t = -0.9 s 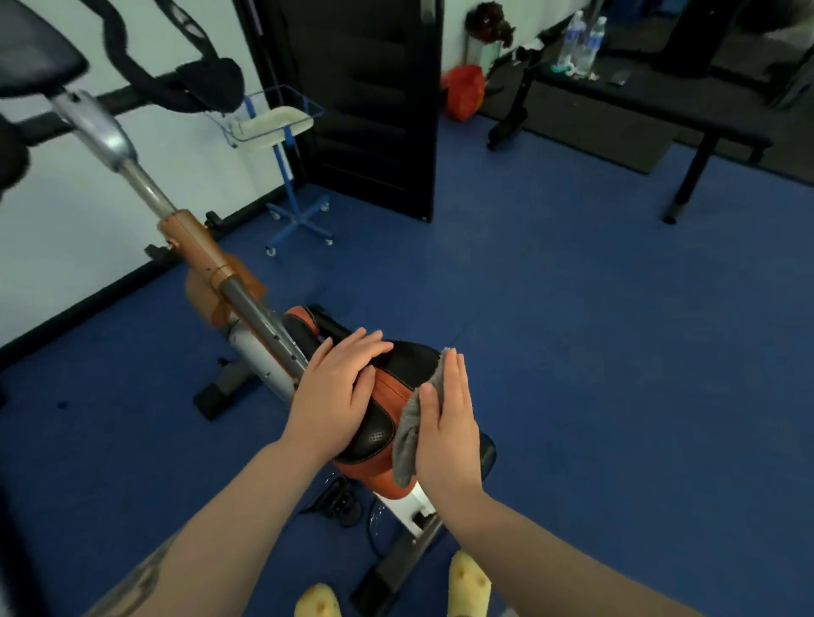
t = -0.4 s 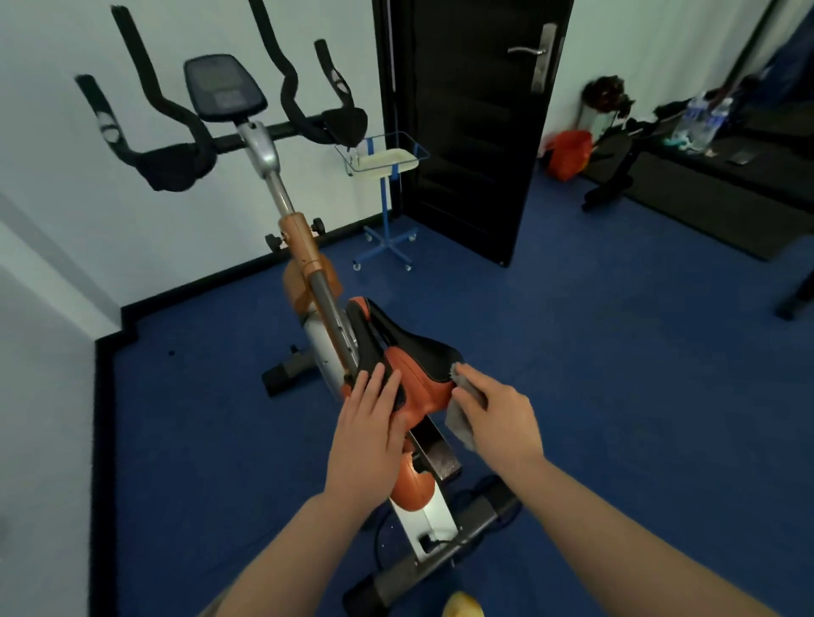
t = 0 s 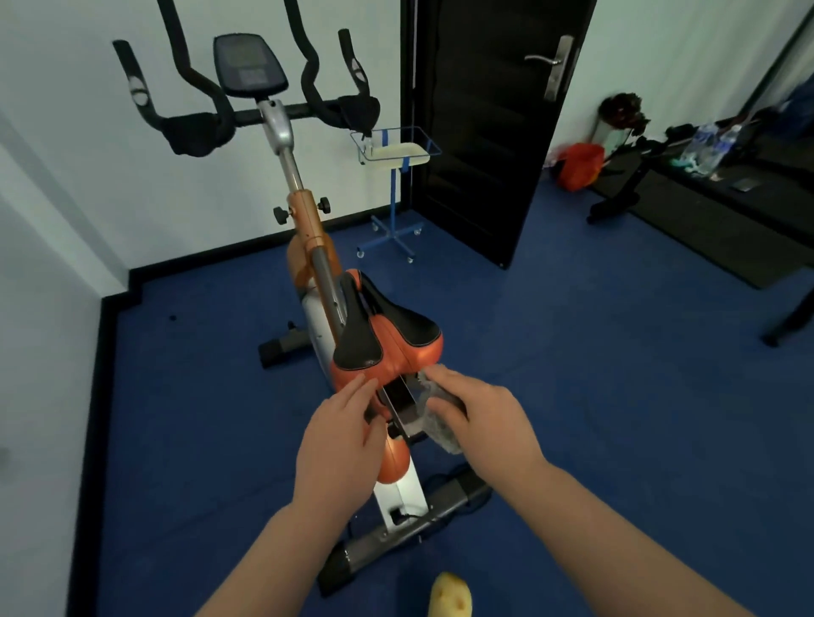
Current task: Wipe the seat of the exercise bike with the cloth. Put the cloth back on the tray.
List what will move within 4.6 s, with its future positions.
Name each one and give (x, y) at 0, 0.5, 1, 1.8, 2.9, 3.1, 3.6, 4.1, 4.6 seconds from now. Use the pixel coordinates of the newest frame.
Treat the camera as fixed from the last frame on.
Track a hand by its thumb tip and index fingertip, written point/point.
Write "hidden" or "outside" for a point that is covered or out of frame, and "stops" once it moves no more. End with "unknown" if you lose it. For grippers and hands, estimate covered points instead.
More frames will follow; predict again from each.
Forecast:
gray cleaning cloth: (438, 415) (601, 407) (703, 311) (634, 192) (513, 114) (495, 107) (458, 92) (426, 99) (402, 137)
left hand: (381, 411)/(377, 368) (525, 402)/(514, 367) (610, 313)/(594, 292) (575, 197)/(562, 188) (480, 119)/(471, 118) (464, 103)/(457, 101) (434, 96)/(428, 95) (403, 104)/(399, 105) (385, 132)/(383, 135)
right hand: (433, 400)/(420, 367) (592, 385)/(569, 355) (695, 299)/(674, 278) (627, 183)/(613, 175) (508, 107)/(500, 105) (491, 100)/(483, 97) (455, 88)/(450, 88) (423, 95)/(419, 96) (402, 135)/(400, 138)

